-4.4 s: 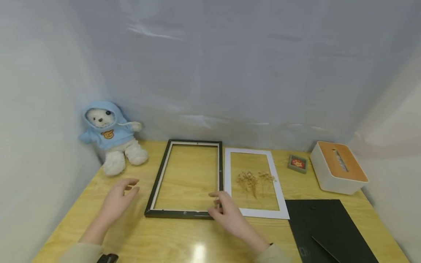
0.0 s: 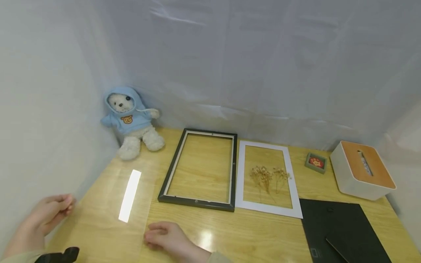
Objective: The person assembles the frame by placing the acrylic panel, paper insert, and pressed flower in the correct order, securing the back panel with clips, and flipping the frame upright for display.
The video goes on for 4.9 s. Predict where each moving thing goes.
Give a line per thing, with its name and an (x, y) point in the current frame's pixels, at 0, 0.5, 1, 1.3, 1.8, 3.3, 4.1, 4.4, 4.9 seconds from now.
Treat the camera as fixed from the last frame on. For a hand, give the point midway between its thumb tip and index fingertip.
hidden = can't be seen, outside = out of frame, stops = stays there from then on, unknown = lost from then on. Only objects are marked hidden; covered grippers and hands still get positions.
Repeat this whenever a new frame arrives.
clear acrylic panel: (111, 206) (128, 196) (161, 182) (182, 175) (202, 168) stops
right hand: (144, 229) (156, 217) (190, 196) (209, 187) (226, 179) (225, 173) (224, 176) (224, 177) (221, 181)

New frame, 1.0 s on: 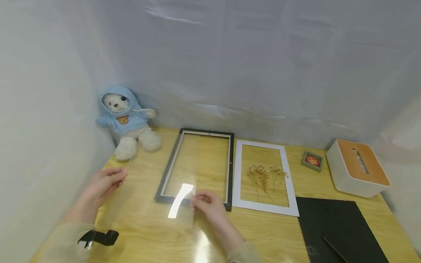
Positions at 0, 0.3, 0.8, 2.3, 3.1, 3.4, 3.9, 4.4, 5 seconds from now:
clear acrylic panel: (158, 183) (179, 175) (199, 168) stops
left hand: (126, 169) (146, 163) (165, 159) (169, 160) (164, 166) (164, 168) (164, 168) (164, 168) (161, 171)
right hand: (187, 196) (206, 187) (223, 178) (222, 172) (221, 176) (221, 177) (219, 181) stops

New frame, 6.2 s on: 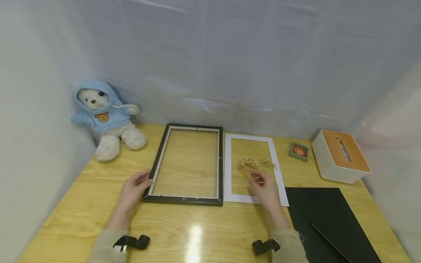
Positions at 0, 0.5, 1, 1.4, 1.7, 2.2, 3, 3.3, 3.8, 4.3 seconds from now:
white paper mat insert: (253, 168) (253, 168) (253, 168) (253, 168) (254, 168) (255, 166) (262, 165) (261, 162) (257, 158) (231, 159)
right hand: (243, 174) (273, 178) (274, 184) (274, 183) (277, 179) (278, 177) (284, 178) (286, 175) (284, 172) (258, 171)

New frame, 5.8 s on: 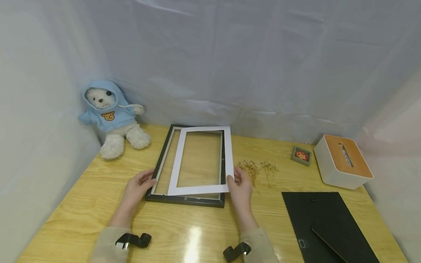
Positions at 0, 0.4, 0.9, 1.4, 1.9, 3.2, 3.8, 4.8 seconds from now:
white paper mat insert: (201, 159) (197, 159) (191, 160) stops
right hand: (226, 170) (219, 174) (213, 175) (212, 177) (212, 178) (249, 179) (249, 183) (261, 177)

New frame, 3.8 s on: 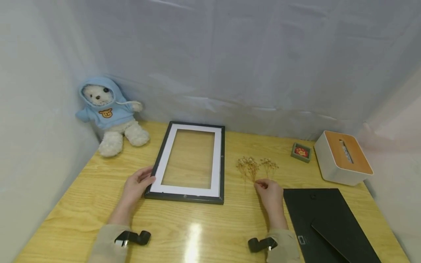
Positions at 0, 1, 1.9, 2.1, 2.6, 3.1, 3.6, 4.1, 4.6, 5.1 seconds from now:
bunch of dried flowers: (255, 166) (256, 166) (252, 166) (252, 166) (251, 166) (251, 166) (246, 165) (246, 164) (247, 162) (248, 158)
right hand: (249, 181) (261, 174) (252, 173) (245, 172) (241, 176) (245, 177) (247, 177) (247, 177) (248, 176) (248, 173)

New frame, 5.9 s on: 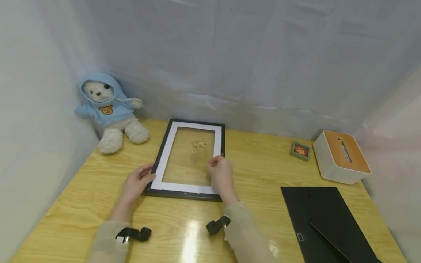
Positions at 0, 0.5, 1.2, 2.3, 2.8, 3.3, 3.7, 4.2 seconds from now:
right hand: (205, 163) (194, 163) (187, 160) (235, 173) (265, 184) (305, 204) (322, 225) (326, 232)

